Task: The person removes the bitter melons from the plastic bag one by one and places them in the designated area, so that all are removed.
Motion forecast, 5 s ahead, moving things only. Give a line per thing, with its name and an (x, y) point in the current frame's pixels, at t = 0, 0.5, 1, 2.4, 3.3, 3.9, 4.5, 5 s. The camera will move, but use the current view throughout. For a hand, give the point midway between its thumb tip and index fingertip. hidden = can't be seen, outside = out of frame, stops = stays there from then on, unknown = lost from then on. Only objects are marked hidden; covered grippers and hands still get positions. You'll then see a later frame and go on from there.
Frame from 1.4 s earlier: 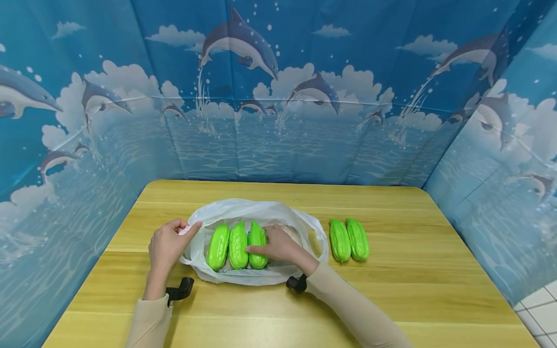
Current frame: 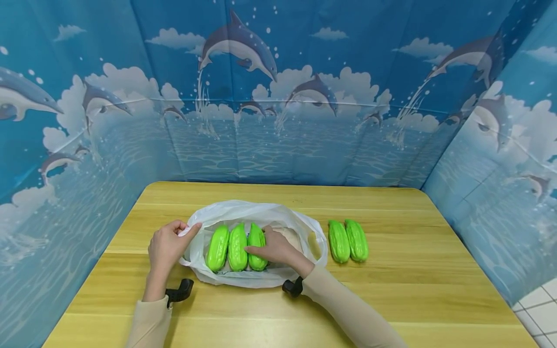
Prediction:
green bitter melon: (257, 247) (257, 247) (257, 247) (256, 243) (259, 242) (261, 241) (262, 237) (265, 234)
right hand: (263, 237) (264, 237) (263, 238) (263, 232) (264, 232) (267, 230) (269, 227) (271, 224)

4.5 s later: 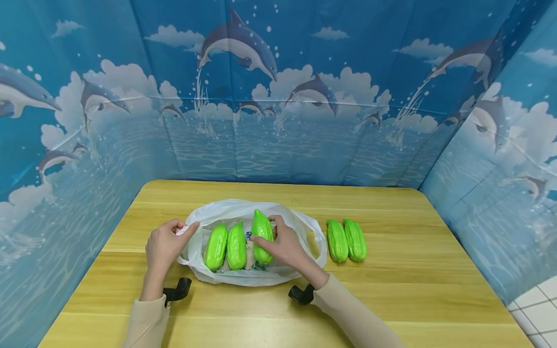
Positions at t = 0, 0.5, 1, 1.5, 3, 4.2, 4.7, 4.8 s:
green bitter melon: (262, 238) (265, 235) (270, 231) (278, 229) (312, 218) (332, 218) (344, 216) (346, 216)
right hand: (268, 227) (271, 224) (277, 221) (286, 218) (319, 209) (342, 210) (352, 209) (354, 208)

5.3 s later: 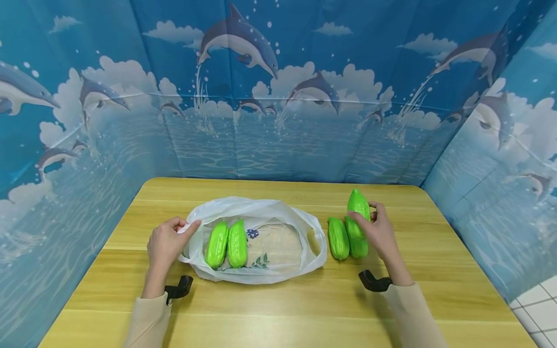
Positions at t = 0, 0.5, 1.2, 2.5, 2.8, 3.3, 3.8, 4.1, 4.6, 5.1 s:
green bitter melon: (359, 215) (366, 216) (374, 221) (376, 230) (376, 232) (375, 235) (375, 235) (374, 235) (373, 235) (370, 235)
right hand: (367, 206) (377, 208) (384, 213) (385, 225) (385, 227) (385, 229) (384, 229) stops

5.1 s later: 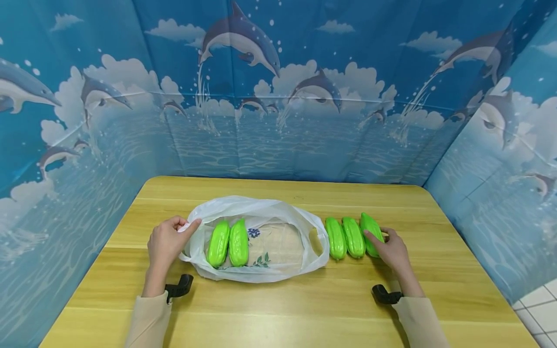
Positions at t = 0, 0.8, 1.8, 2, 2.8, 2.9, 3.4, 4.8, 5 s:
right hand: (383, 230) (385, 231) (386, 231) (387, 231) (389, 228) (389, 227) (390, 219) (361, 201) (353, 203)

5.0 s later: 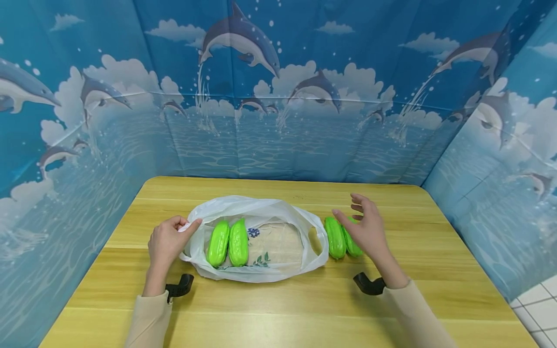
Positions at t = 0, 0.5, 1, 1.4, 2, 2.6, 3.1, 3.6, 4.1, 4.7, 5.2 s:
right hand: (352, 202) (329, 203) (305, 207) (290, 212) (268, 220) (258, 224) (255, 227) (250, 230) (248, 231) stops

